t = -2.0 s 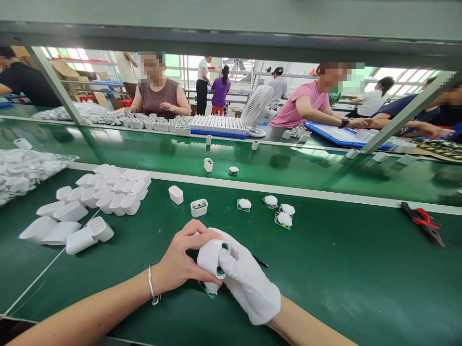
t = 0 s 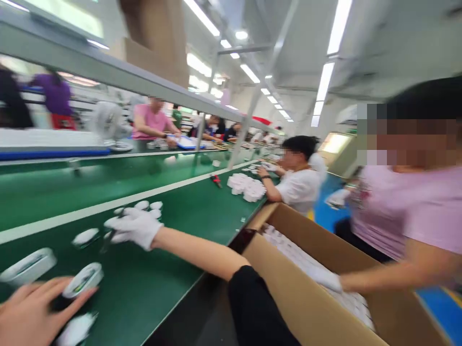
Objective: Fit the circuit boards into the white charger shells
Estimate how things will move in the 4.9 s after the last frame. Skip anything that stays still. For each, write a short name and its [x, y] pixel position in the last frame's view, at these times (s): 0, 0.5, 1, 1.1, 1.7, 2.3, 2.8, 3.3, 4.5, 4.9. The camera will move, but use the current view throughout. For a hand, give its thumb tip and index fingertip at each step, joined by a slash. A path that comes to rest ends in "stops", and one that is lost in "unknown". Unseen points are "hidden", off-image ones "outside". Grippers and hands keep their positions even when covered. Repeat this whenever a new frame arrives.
black tweezers: hidden [101, 242] [113, 232] [117, 233] [115, 237] [113, 236] [113, 238] [114, 239] [116, 238] [117, 237]

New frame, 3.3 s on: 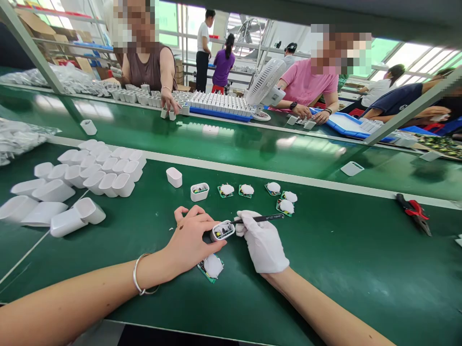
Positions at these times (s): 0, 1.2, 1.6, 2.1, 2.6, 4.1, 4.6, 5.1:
white charger shell with circuit board: [222, 231] [222, 231] [223, 230] [223, 231] [223, 231] hidden [294, 154] [294, 154]
white charger shell: [174, 177] [174, 177] [174, 177] [174, 177] [174, 177] [175, 177] [170, 172] [203, 198]
white charger shell with circuit board: [199, 191] [199, 191] [199, 191] [199, 191] [199, 191] [199, 191] [195, 182] [194, 180]
black tweezers: [258, 218] [262, 220] [263, 219] [263, 218] [264, 219] [242, 242] [242, 242] hidden
left hand: [225, 237]/[223, 235] [224, 237]/[224, 234] [224, 237]/[224, 234] [224, 238]/[223, 235] [224, 237]/[222, 236] [181, 178]/[185, 171] [177, 176]/[169, 158] [205, 209]/[207, 185]
right hand: [241, 210]/[238, 212] [242, 210]/[240, 213] [243, 211]/[241, 213] [242, 210]/[240, 212] [242, 209]/[240, 211] [288, 159]/[288, 153] [200, 187]/[193, 176] [222, 197]/[227, 197]

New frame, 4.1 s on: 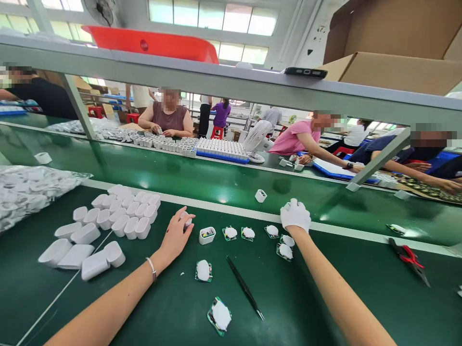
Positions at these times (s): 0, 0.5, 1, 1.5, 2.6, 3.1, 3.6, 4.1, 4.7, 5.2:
white charger shell: [187, 222] [183, 217] [214, 246] [214, 253] [215, 267] [219, 270] [221, 277] [223, 281] [211, 251] [213, 254]
white charger shell with circuit board: [207, 235] [204, 227] stops
black tweezers: [245, 286] [245, 286] hidden hidden hidden hidden hidden hidden [232, 269] [239, 246]
green circuit board with white pad: [230, 233] [229, 235] [228, 237] [234, 245] [228, 261] [228, 262] [229, 274] [230, 276] hidden hidden
left hand: [191, 222]/[195, 215] [188, 220]/[182, 203] [213, 255]/[215, 232] [211, 255]/[216, 234] [216, 266]/[227, 250] [216, 265]/[228, 251] [224, 282]/[229, 255] [225, 286]/[232, 258] [213, 259]/[218, 238] [215, 258]/[218, 246]
right hand: [280, 206]/[280, 200] [207, 231]/[201, 219] [227, 242]/[231, 242] [235, 257]/[237, 241] [234, 270]/[224, 266] [232, 267]/[223, 268] [236, 277]/[218, 249] [229, 280]/[220, 265] [238, 276]/[251, 282] [238, 239]/[244, 238]

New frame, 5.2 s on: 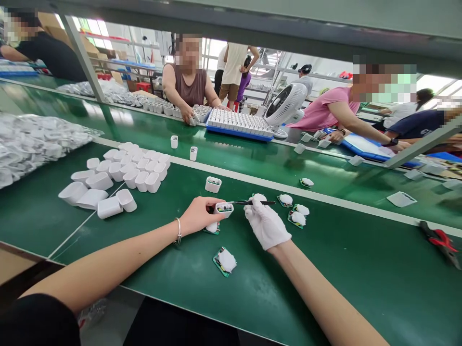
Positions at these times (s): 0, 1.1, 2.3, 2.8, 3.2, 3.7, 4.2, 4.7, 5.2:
white charger shell: [224, 209] [223, 208] [223, 208] [224, 208] [226, 209] [227, 210] [234, 212] [233, 181] [222, 151]
black tweezers: [253, 203] [265, 209] [262, 208] [259, 202] [255, 199] [247, 200] [249, 210] [251, 222] [251, 222]
green circuit board with white pad: [306, 183] [306, 183] [306, 183] [306, 183] [306, 183] [306, 183] [306, 183] [306, 183] [192, 149]
left hand: [224, 214]/[228, 205] [227, 217]/[226, 211] [227, 216]/[225, 211] [226, 216]/[227, 210] [226, 218]/[228, 210] [227, 217]/[229, 210] [228, 215]/[235, 206] [222, 198]/[219, 175] [208, 191]/[214, 179]
right hand: [253, 194]/[258, 197] [255, 198]/[258, 202] [247, 199]/[251, 204] [248, 194]/[252, 196] [247, 191]/[250, 195] [242, 190]/[247, 195] [240, 205]/[239, 194] [230, 186]/[232, 185] [197, 155]/[205, 142]

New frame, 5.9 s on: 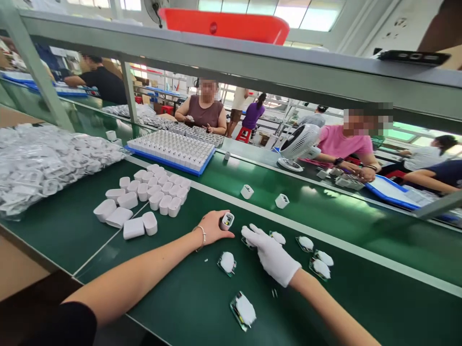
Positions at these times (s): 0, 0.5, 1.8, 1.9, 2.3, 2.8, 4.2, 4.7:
white charger shell with circuit board: [227, 221] [233, 229] [298, 216] [298, 215] [300, 218] [263, 225] [261, 253] [274, 277]
green circuit board with white pad: [248, 240] [260, 245] [256, 243] stops
left hand: [233, 234]/[230, 212] [235, 243]/[237, 225] [189, 206]/[191, 203] [189, 206]/[191, 205] [192, 213]/[201, 207] [255, 249]/[250, 219] [249, 258]/[259, 246] [245, 282]/[270, 305]
right hand: [260, 248]/[239, 231] [260, 248]/[256, 237] [305, 206]/[296, 208] [300, 208]/[294, 208] [304, 207]/[295, 208] [264, 228]/[270, 212] [260, 255]/[259, 233] [268, 264]/[260, 250]

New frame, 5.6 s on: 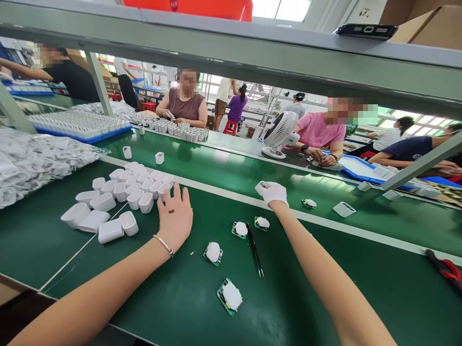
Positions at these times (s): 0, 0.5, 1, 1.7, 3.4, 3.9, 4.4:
white charger shell with circuit board: [261, 188] [185, 169] stops
white charger shell: [198, 212] [208, 214] [223, 227] [229, 239] [253, 268] [239, 240] hidden
green circuit board with white pad: [240, 229] [240, 229] [247, 232] [240, 247] hidden hidden hidden
left hand: [188, 206]/[188, 189] [211, 222]/[209, 203] [219, 231]/[223, 218] [226, 236]/[230, 227] [232, 262]/[251, 268] [237, 251]/[239, 228] [166, 191]/[170, 191]
right hand: [255, 186]/[257, 190] [244, 237]/[240, 226] [252, 238]/[253, 232] [245, 255]/[251, 258] [249, 263]/[249, 245] [244, 248]/[238, 247] unknown

